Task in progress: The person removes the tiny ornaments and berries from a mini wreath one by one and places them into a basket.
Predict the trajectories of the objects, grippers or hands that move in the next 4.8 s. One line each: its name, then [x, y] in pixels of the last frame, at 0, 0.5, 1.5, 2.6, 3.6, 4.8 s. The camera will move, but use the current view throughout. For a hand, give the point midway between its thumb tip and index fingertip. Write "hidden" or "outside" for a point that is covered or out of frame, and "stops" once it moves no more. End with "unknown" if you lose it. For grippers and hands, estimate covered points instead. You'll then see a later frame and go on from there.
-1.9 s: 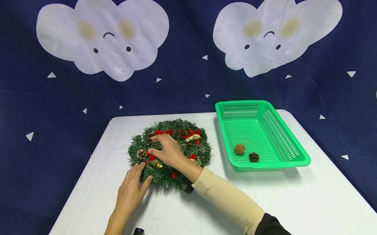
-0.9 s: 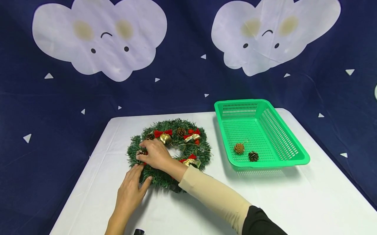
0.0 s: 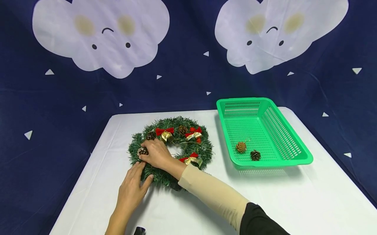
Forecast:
white-tipped pine cone: [143, 151] [143, 152] [153, 138] [193, 133] [228, 127] [252, 128]
right hand: [140, 151] [140, 151] [154, 138] [194, 132] [230, 128] [253, 127]

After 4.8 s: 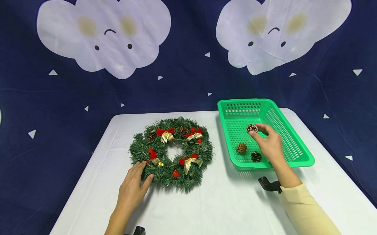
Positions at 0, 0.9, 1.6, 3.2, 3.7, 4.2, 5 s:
white-tipped pine cone: [252, 129] [257, 132] [255, 137] hidden [268, 155] stops
right hand: [254, 128] [259, 130] [256, 135] [245, 130] [233, 128] [220, 126] [195, 126]

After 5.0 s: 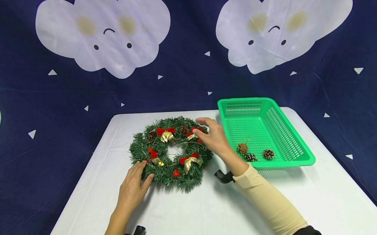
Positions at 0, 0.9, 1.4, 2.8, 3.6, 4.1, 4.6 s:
right hand: [195, 125] [170, 128] [160, 127] [149, 131] stops

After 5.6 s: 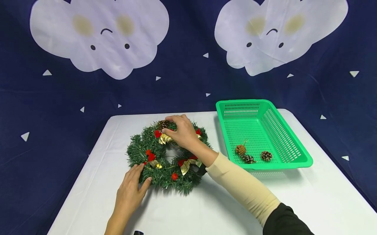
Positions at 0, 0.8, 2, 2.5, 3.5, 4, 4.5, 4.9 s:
dark brown pine cone: [164, 125] [187, 124] [242, 124] [246, 131] [254, 138] [255, 155] stops
right hand: [164, 125] [188, 124] [244, 124] [249, 129] [256, 136] [253, 133] [232, 129] [217, 129]

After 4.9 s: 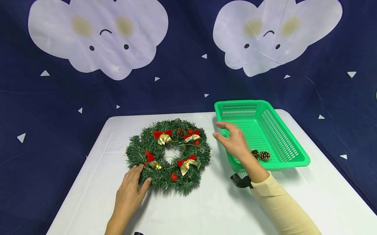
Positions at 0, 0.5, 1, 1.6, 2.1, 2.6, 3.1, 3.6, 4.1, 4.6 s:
right hand: [216, 129] [198, 126] [179, 122] [173, 120] [176, 123] [179, 127] stops

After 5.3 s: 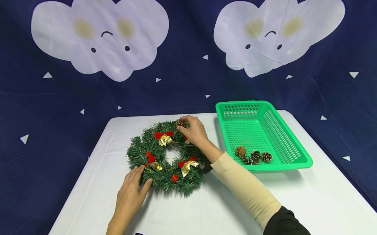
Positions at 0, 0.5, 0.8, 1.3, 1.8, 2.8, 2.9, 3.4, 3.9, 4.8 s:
golden brown pine cone: [183, 123] [184, 119] [192, 118] [209, 118] [224, 122] [244, 134] [245, 134] [251, 135] [252, 138] [249, 148]
right hand: [179, 122] [183, 119] [192, 117] [209, 116] [223, 121] [244, 131] [246, 132] [252, 132] [252, 135] [251, 139]

